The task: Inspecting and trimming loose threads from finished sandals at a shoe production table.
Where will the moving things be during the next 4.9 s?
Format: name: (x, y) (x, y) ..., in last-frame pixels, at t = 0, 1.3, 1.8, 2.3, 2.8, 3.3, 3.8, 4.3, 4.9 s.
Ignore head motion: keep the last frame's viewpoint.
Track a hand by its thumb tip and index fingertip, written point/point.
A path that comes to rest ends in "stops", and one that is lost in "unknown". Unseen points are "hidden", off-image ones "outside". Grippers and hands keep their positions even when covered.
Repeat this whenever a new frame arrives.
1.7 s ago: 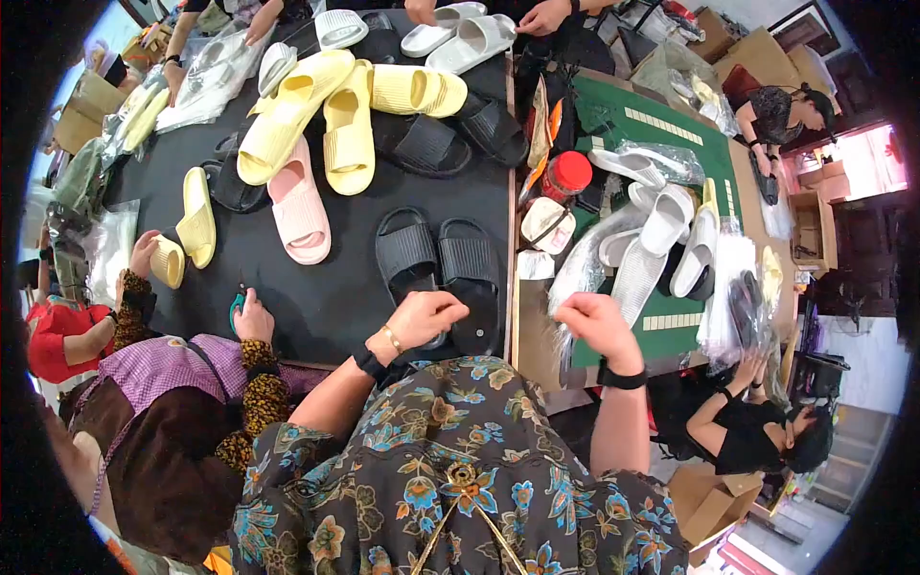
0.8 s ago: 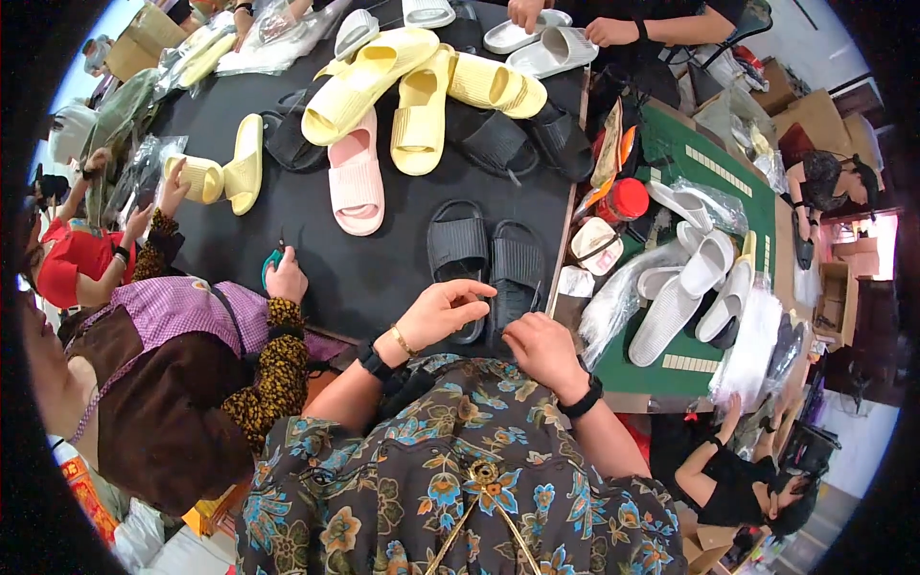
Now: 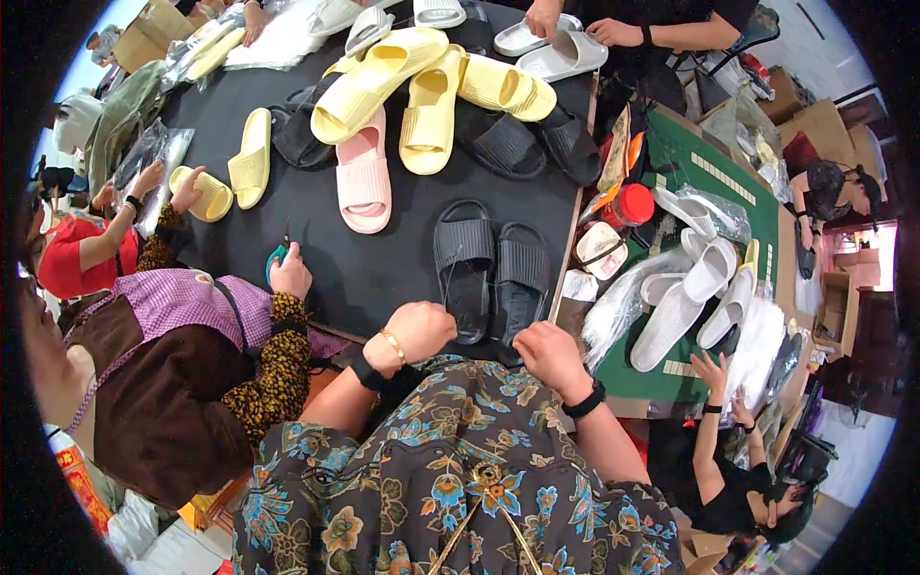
thin dark threading needle: (444, 298) (489, 298) (476, 277) hidden hidden hidden hidden hidden hidden
clear plastic string tie: (496, 339) (497, 302) (543, 253) (494, 233) (497, 231) (498, 232) hidden hidden hidden
left hand: (450, 330)/(446, 330) (475, 297)/(466, 295) (463, 284)/(467, 276) (442, 210)/(436, 209) (488, 231)/(486, 222) (490, 233)/(493, 227) (505, 239)/(508, 236) (497, 233)/(498, 227) (505, 235)/(501, 231)
right hand: (518, 346)/(523, 345) (520, 318)/(511, 302) (557, 271)/(559, 266) (548, 235)/(554, 242) (507, 232)/(508, 230) (502, 234)/(503, 232) (510, 239)/(511, 239) (509, 235)/(511, 234) (513, 232)/(517, 216)

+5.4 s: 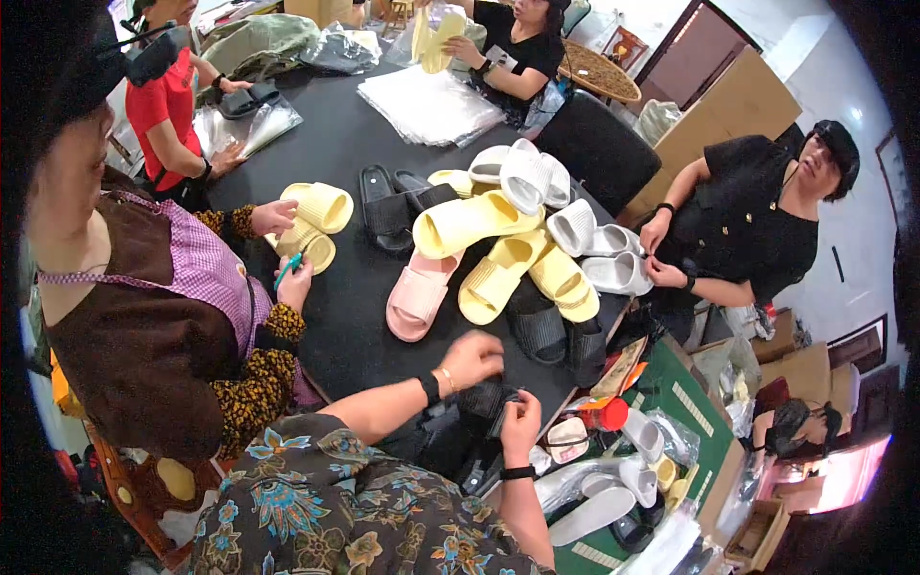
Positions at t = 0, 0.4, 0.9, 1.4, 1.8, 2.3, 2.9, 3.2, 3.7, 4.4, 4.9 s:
black ribbed slide sandal: (467, 410) (467, 410) (574, 482) (651, 486) stops
black ribbed slide sandal: (492, 443) (511, 441) (609, 510) (645, 517) stops
yellow slide sandal: (454, 226) (445, 225) (422, 248) (455, 363) (458, 374) (487, 400) (454, 412) (463, 412) (491, 398) (471, 400) (469, 407)
yellow slide sandal: (503, 214) (496, 211) (485, 227) (534, 409) (527, 431) (522, 428) (507, 444) stops
clear plastic string tie: hidden hidden hidden hidden hidden hidden hidden (532, 516) (531, 516) (509, 531) (496, 462)
left hand: (498, 362)/(497, 349) (419, 232)/(419, 242) (391, 259)/(395, 263) (410, 347)/(420, 338) (421, 360)/(425, 359) (464, 399)/(471, 391) (463, 403)/(492, 403) (475, 406)/(497, 415) (471, 416)/(471, 411) (479, 428)/(471, 421) (487, 443)/(493, 448)
right hand: (509, 406)/(519, 396) (509, 452)/(533, 430) (616, 525)/(635, 511) (600, 452)/(595, 436) (551, 463)/(547, 459) (503, 467)/(501, 468) (527, 496)/(530, 496) (530, 519)/(534, 521) (535, 519)/(537, 521) (504, 551)/(504, 546) (505, 480)/(504, 479)

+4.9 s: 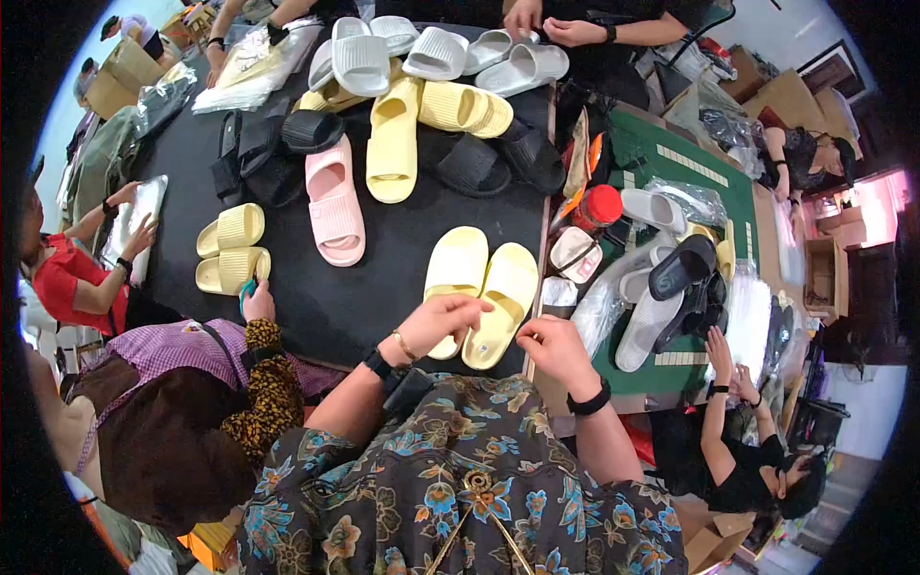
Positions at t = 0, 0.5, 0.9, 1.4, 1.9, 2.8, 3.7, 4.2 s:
clear plastic string tie: (505, 325) (462, 331) (456, 347) (469, 308) (480, 298) (483, 305) (507, 236) (481, 248)
left hand: (478, 312)/(490, 313) (427, 319)/(421, 328) (416, 353)/(406, 355) (444, 318)/(440, 332) (458, 294)/(451, 307) (480, 311)/(462, 317) (459, 231)/(459, 231) (470, 255)/(471, 253)
right hand: (524, 338)/(524, 337) (497, 347)/(498, 344) (494, 347)/(496, 344) (500, 323)/(491, 306) (504, 326)/(500, 302) (498, 328)/(494, 307) (540, 249)/(541, 246) (490, 259)/(489, 257)

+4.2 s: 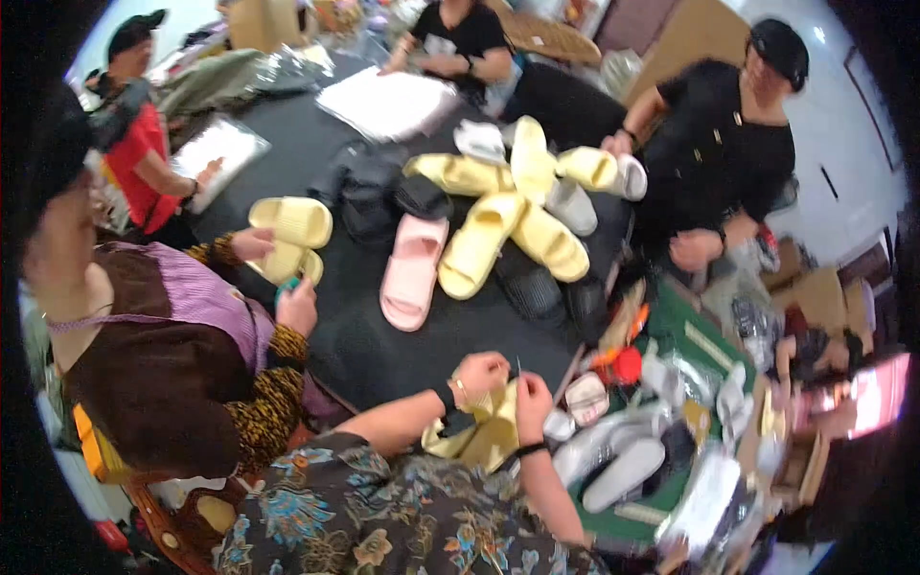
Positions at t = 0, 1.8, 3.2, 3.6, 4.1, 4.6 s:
yellow slide sandal: (460, 421) (460, 421) (689, 439) (675, 470) stops
yellow slide sandal: (497, 434) (497, 434) (698, 470) (703, 446) stops
pink slide sandal: (408, 290) (408, 290) (419, 327) (445, 340) (446, 352) (468, 385)
pink slide sandal: (420, 243) (420, 243) (454, 377) (483, 382) (528, 414) (524, 394)
left hand: (506, 369)/(506, 368) (507, 385)/(504, 385) (449, 347)/(442, 347) (458, 346)/(447, 317) (436, 351)/(431, 306) (457, 385)/(471, 345)
right hand: (522, 380)/(520, 377) (515, 389)/(516, 392) (708, 474)/(726, 472) (533, 433)/(538, 424) (555, 427)/(554, 427) (523, 422)/(551, 398)

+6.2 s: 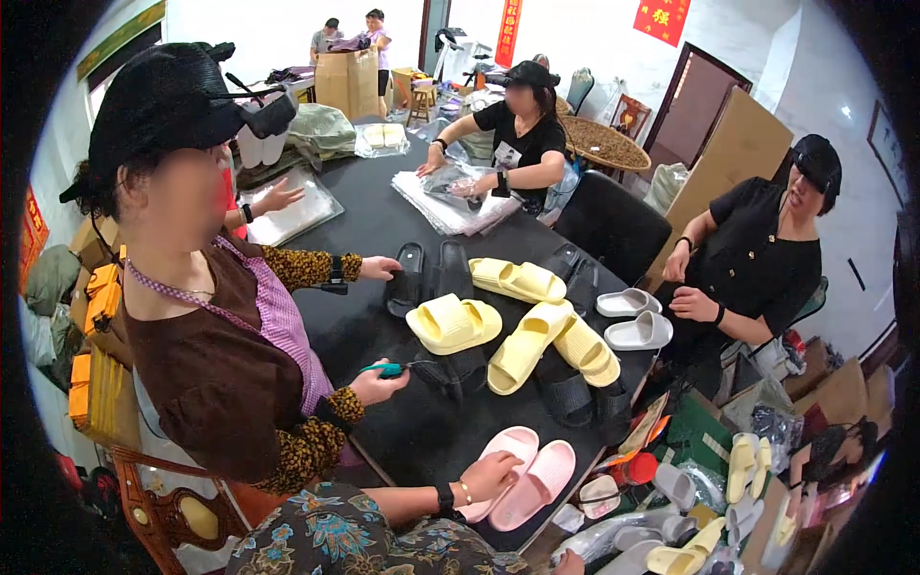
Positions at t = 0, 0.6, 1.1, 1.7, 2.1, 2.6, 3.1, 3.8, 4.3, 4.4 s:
thin dark threading needle: hidden hidden hidden (508, 427) (486, 441) (492, 433) (489, 456) (486, 486) hidden hidden
clear plastic string tie: hidden hidden hidden (588, 540) (561, 503) (500, 505) (494, 524) (498, 524) (486, 516) (482, 514)
left hand: (511, 475)/(522, 464) (556, 536)/(556, 533) (352, 349)/(365, 347) (521, 449)/(522, 455) (498, 459)/(502, 465) (496, 456)/(499, 455) (475, 497)/(474, 492) (483, 493)/(483, 486) (478, 485)/(478, 478) (477, 483)/(477, 476)
right hand: (561, 562)/(565, 555) (578, 526)/(566, 525) (561, 537)/(569, 529) (584, 544)/(593, 536) (560, 513)/(565, 503) (506, 519)/(502, 520) (513, 542)/(517, 542) (519, 539)/(523, 539) (503, 536)/(507, 536) (492, 535)/(494, 539)

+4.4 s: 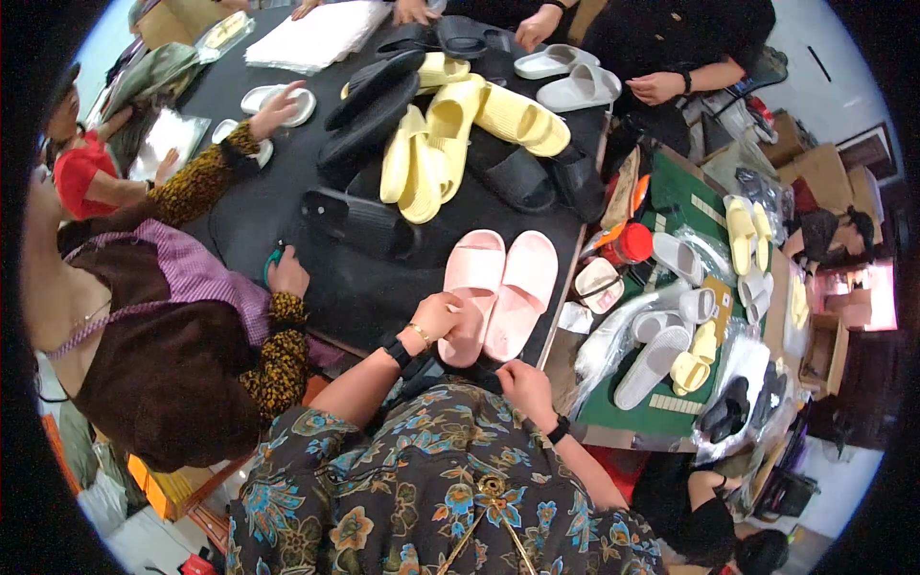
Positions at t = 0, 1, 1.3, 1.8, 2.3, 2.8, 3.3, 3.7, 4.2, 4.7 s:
pink slide sandal: (520, 295) (536, 299) (525, 290) (525, 286) (524, 282) (525, 290) (534, 280) (521, 282) (505, 329) (505, 329)
left hand: (461, 316)/(460, 307) (462, 296)/(469, 277) (464, 296)/(471, 287) (473, 312)/(482, 307) (462, 273)/(458, 265) (439, 233)/(429, 216) (506, 240)/(516, 226) (487, 231)/(483, 231) (488, 261)/(487, 261) (481, 264)/(484, 263)
right hand: (501, 371)/(505, 373) (494, 303)/(489, 303) (480, 302)/(478, 302) (484, 317)/(480, 315) (502, 302)/(507, 289) (495, 301)/(496, 291) (514, 299)/(512, 293) (494, 292)/(497, 285) (507, 295)/(507, 285) (493, 270)/(491, 266)

